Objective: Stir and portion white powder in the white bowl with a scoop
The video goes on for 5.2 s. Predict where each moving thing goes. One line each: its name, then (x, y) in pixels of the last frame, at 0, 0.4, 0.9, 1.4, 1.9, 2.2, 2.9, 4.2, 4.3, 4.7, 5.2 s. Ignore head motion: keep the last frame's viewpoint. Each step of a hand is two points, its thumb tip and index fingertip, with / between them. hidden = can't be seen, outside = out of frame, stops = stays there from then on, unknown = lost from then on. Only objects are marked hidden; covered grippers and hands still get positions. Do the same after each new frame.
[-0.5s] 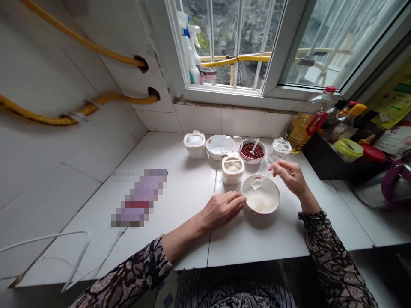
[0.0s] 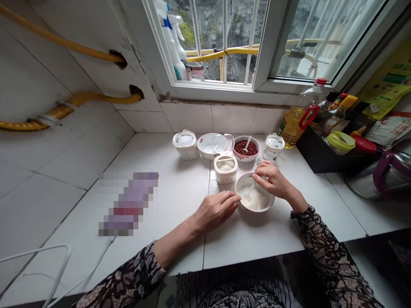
small white plastic scoop: (250, 187) (251, 187) (252, 174) (240, 164) (255, 179) (256, 187) (254, 182) (251, 185) (251, 186) (249, 185) (251, 182)
right hand: (252, 175)/(260, 185) (253, 173)/(263, 185) (260, 160)/(265, 174) (247, 164)/(249, 171) (264, 163)/(270, 175) (259, 173)/(269, 182) (260, 167)/(269, 179) (253, 175)/(257, 184) (255, 173)/(258, 182) (252, 174)/(256, 182) (258, 167)/(263, 179)

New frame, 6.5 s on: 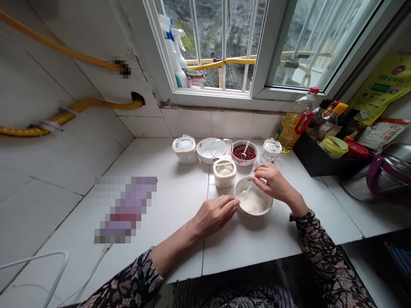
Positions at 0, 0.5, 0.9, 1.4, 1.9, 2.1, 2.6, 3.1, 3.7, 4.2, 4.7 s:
small white plastic scoop: (248, 189) (250, 184) (250, 183) (245, 159) (246, 164) (252, 180) (249, 186) (249, 180) (240, 166) (244, 165) (245, 191)
right hand: (252, 178)/(254, 184) (257, 170)/(259, 181) (257, 169)/(260, 180) (259, 151)/(256, 163) (260, 154)/(260, 166) (258, 167)/(267, 178) (255, 171)/(263, 182) (258, 167)/(263, 178) (248, 166)/(249, 172) (259, 163)/(258, 171) (249, 180)/(256, 189)

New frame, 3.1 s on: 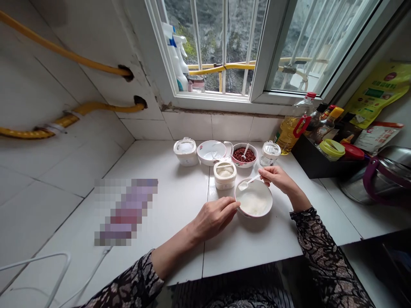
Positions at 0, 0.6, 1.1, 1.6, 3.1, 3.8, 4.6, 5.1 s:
small white plastic scoop: (249, 182) (239, 168) (244, 167) (245, 193) (239, 164) (248, 176) (248, 190) (248, 186)
right hand: (258, 169)/(262, 180) (248, 168)/(248, 174) (258, 165)/(258, 173) (248, 182)/(255, 191) (250, 161)/(250, 169) (258, 165)/(264, 177) (253, 175)/(261, 185) (254, 171)/(262, 182)

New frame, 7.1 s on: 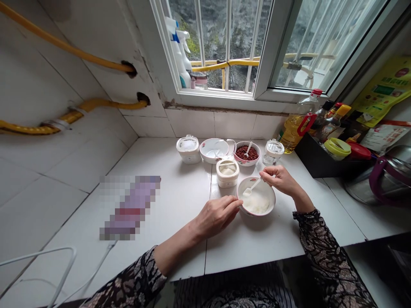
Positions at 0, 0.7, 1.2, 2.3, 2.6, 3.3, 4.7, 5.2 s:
small white plastic scoop: (252, 187) (251, 175) (242, 169) (250, 194) (250, 191) (251, 188) (246, 166) (252, 189)
right hand: (258, 173)/(269, 184) (259, 164)/(264, 177) (250, 169)/(250, 174) (253, 182)/(267, 189) (255, 179)/(265, 188) (258, 176)/(267, 186) (258, 162)/(258, 172) (255, 180)/(267, 188)

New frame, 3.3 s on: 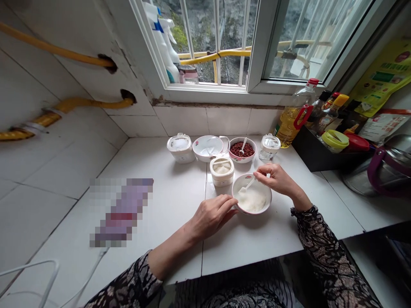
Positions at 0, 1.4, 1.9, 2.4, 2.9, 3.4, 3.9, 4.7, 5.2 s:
small white plastic scoop: (247, 186) (240, 163) (248, 187) (246, 185) (245, 167) (237, 165) (246, 186) (246, 182) (242, 166)
right hand: (254, 173)/(263, 183) (253, 159)/(254, 169) (251, 177)/(264, 185) (254, 171)/(261, 182) (257, 156)/(260, 171) (245, 164)/(245, 171) (250, 176)/(259, 185) (253, 167)/(262, 179) (253, 157)/(255, 170)

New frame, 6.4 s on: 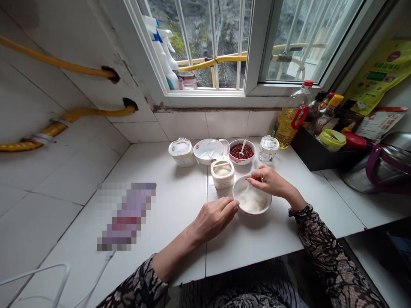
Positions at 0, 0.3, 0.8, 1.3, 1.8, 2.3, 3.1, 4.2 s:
small white plastic scoop: (245, 190) (245, 189) (245, 186) (245, 173) (234, 167) (245, 175) (245, 189) (246, 192)
right hand: (247, 179)/(259, 188) (249, 176)/(259, 185) (250, 172)/(257, 182) (254, 161)/(257, 174) (242, 166)/(242, 171) (253, 162)/(261, 174) (248, 176)/(257, 185) (249, 179)/(263, 183)

